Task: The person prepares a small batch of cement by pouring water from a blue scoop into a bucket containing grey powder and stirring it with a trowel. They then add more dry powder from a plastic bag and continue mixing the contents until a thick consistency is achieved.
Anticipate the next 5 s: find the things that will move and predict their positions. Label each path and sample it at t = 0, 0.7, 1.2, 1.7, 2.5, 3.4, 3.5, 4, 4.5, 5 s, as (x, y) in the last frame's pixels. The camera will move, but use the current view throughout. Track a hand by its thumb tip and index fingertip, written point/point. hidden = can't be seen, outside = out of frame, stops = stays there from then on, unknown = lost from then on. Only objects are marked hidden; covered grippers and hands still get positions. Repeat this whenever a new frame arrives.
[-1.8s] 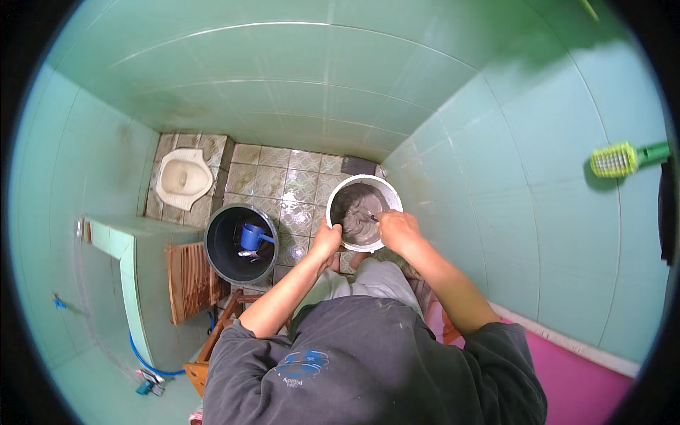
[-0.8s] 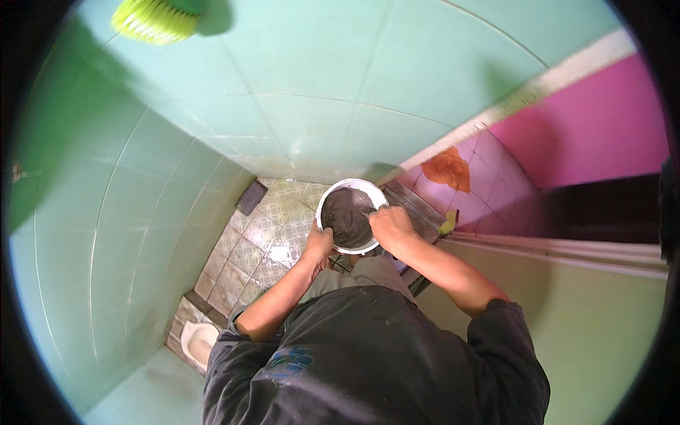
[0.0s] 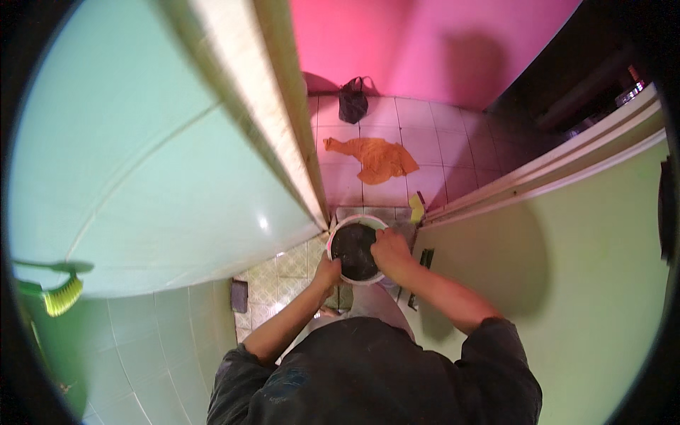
small white bucket of cement: (359, 250) (394, 148) (412, 106) (382, 80) (357, 94) (321, 119) stops
metal trowel with dark handle: hidden hidden hidden (401, 61) (366, 86) (357, 86) (356, 89) (356, 96) (359, 99) (361, 103)
left hand: (337, 261)/(334, 247) (374, 156)/(371, 152) (402, 108)/(399, 104) (373, 86)/(361, 87) (359, 107)/(350, 110) (319, 127)/(320, 130) (317, 125)/(318, 127) (314, 126)/(316, 129) (352, 101)/(345, 112) (348, 108)/(346, 111)
right hand: (379, 256)/(381, 253) (419, 152)/(420, 155) (430, 108)/(431, 111) (407, 55)/(410, 62) (377, 81)/(377, 86) (365, 79)/(366, 81) (361, 83)/(362, 84) (359, 93)/(359, 94) (359, 98)/(361, 97) (363, 101)/(364, 101)

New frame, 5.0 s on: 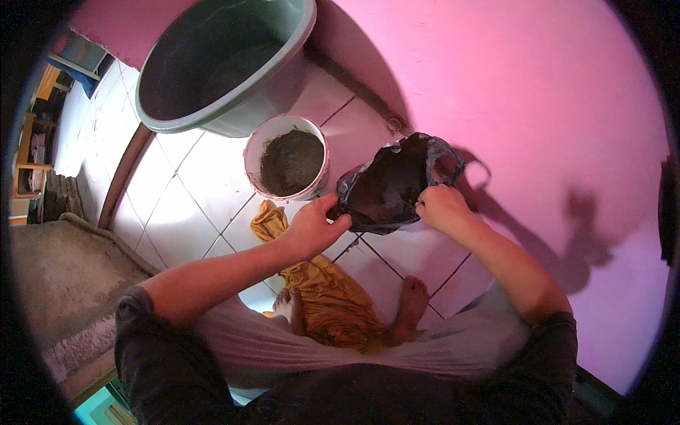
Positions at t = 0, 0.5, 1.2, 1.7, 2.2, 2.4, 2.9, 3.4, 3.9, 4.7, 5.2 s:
metal trowel with dark handle: (415, 205) (415, 210) (403, 207) (406, 214) (400, 219) (396, 213) (394, 214) (390, 212) (401, 207) (406, 197) (409, 197)
black plastic bag of powder: (393, 185) (394, 189) (389, 191) (390, 197) (387, 198) (385, 197) (386, 195) (389, 194) (394, 189) stops
left hand: (348, 217)/(342, 212) (355, 228)/(349, 226) (362, 222)/(338, 218) (346, 221)/(354, 223) (349, 226)/(357, 224) (349, 226)/(358, 224) (350, 222)/(357, 226) (348, 221)/(352, 227) (349, 211)/(355, 223) (346, 200)/(353, 211) (344, 195)/(351, 203)
right hand: (422, 208)/(427, 207) (424, 211)/(423, 206) (410, 207)/(417, 204) (414, 217)/(415, 210) (403, 221)/(404, 216) (398, 217)/(400, 211) (401, 220)/(401, 211) (402, 217)/(400, 208) (419, 213)/(418, 202) (433, 209)/(429, 196) (438, 209)/(435, 194)

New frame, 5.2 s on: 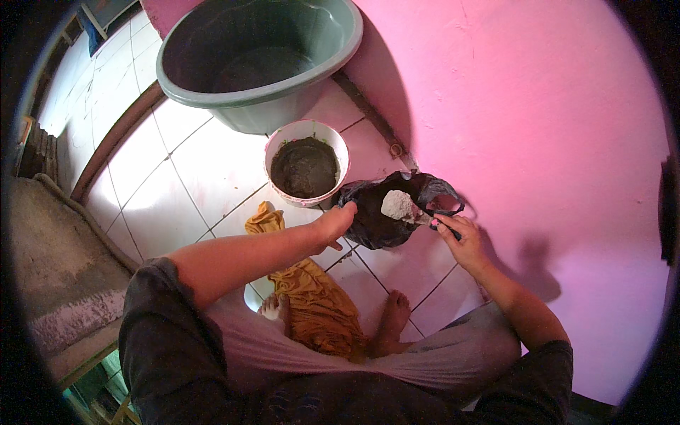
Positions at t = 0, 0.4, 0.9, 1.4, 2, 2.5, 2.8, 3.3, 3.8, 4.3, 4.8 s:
metal trowel with dark handle: (414, 215) (412, 214) (410, 207) (377, 167) (317, 155) (393, 162) (411, 213) (401, 211) (392, 207) stops
black plastic bag of powder: (393, 209) (390, 209) (391, 209) (383, 209) (387, 214) (385, 208) (388, 205) (381, 209) stops
left hand: (354, 206)/(353, 216) (351, 192)/(354, 207) (349, 189)/(350, 203) (346, 191)/(351, 207) (348, 191)/(351, 209) (343, 193)/(347, 211) (348, 191)/(342, 206) (346, 189)/(345, 199) (346, 185)/(351, 195) (348, 184)/(354, 194) (345, 188)/(346, 199)
right hand: (440, 228)/(437, 215) (439, 228)/(437, 215) (437, 222)/(434, 208) (413, 180)/(410, 169) (336, 160)/(335, 150) (427, 169)/(431, 160) (432, 215)/(437, 213) (402, 216)/(405, 210) (394, 213)/(394, 209) (390, 215)/(389, 207) (399, 213)/(397, 204)

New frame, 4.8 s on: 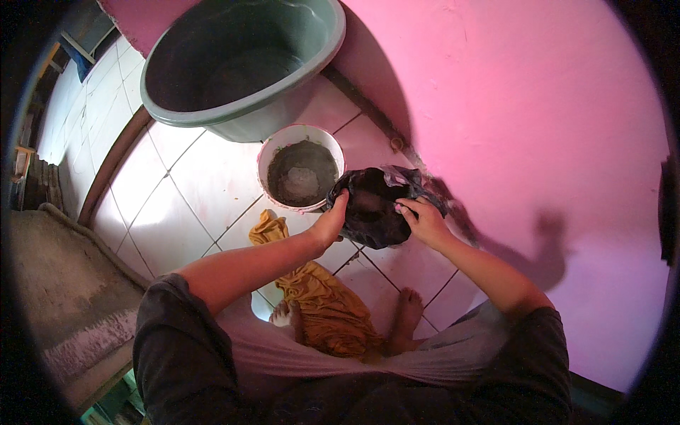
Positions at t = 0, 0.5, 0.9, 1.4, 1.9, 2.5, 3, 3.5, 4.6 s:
metal trowel with dark handle: (396, 207) (400, 203) (401, 206) (398, 202) (389, 185) (312, 167) (329, 155) (401, 211) (397, 207)
black plastic bag of powder: (380, 206) (391, 206) (394, 206) (395, 206) (396, 207) (389, 210) (390, 209) (387, 203) (387, 201)
left hand: (345, 191)/(348, 200) (349, 189)/(352, 202) (352, 187)/(357, 200) (346, 186)/(354, 200) (345, 193)/(349, 208) (353, 204)/(353, 222) (350, 203)/(353, 219) (343, 196)/(348, 214) (351, 192)/(351, 211)
right hand: (404, 211)/(401, 202) (420, 211)/(418, 201) (425, 213)/(422, 202) (426, 212)/(421, 199) (421, 197)/(416, 184) (346, 176)/(340, 161) (366, 163)/(363, 150) (425, 213)/(427, 207) (407, 210)/(404, 203)

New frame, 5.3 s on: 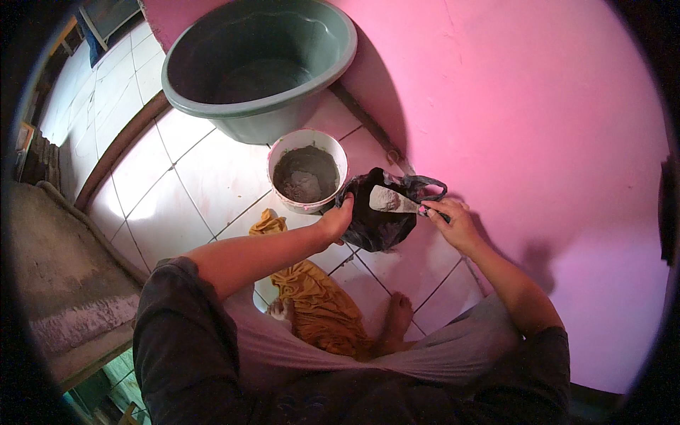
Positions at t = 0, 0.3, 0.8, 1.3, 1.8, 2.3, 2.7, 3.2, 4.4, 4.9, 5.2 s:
small white bucket of cement: (307, 171) (307, 171) (307, 171) (307, 171) (305, 168) (310, 185) (238, 363) hidden hidden hidden hidden
metal trowel with dark handle: (403, 204) (398, 187) (305, 160) (305, 162) (314, 160) (319, 173) (245, 355) hidden hidden hidden hidden
left hand: (351, 192)/(348, 211) (352, 191)/(347, 210) (367, 199)/(365, 207) (365, 216)/(369, 204) (274, 181)/(267, 192) (282, 208)/(269, 208) (233, 380)/(219, 379) outside unknown
right hand: (430, 215)/(427, 205) (432, 196)/(426, 185) (325, 159)/(323, 153) (325, 157)/(323, 154) (333, 154)/(335, 155) (338, 173)/(343, 174) (278, 356)/(276, 330) unknown

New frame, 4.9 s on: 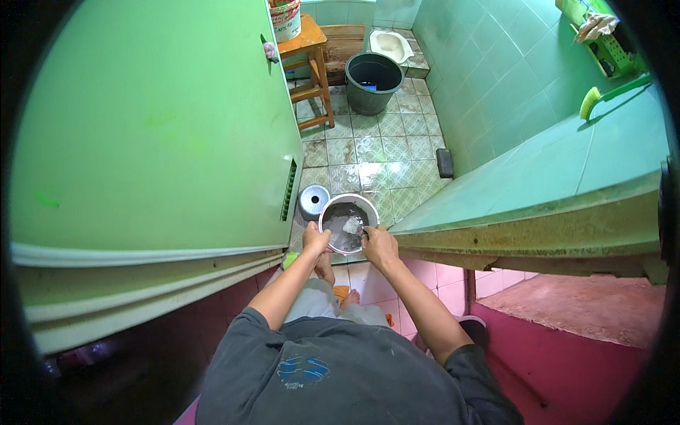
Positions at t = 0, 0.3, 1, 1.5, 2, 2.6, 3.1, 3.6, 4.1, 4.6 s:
small white bucket of cement: (348, 223) (332, 197) (337, 143) (374, 111) (404, 112) (410, 111) stops
metal trowel with dark handle: (356, 227) (343, 195) (348, 145) (382, 117) (412, 110) (418, 110) stops
left hand: (329, 231)/(323, 231) (313, 205)/(307, 204) (323, 154)/(315, 154) (356, 115)/(350, 114) (386, 111)/(382, 109) (399, 112)/(395, 110) (403, 117)/(400, 115) (410, 112)/(404, 112) (379, 87)/(369, 87) (364, 88)/(361, 87)
right hand: (365, 238)/(367, 230) (351, 203)/(353, 199) (351, 144)/(353, 144) (388, 119)/(391, 121) (415, 114)/(417, 116) (422, 115)/(424, 116) stops

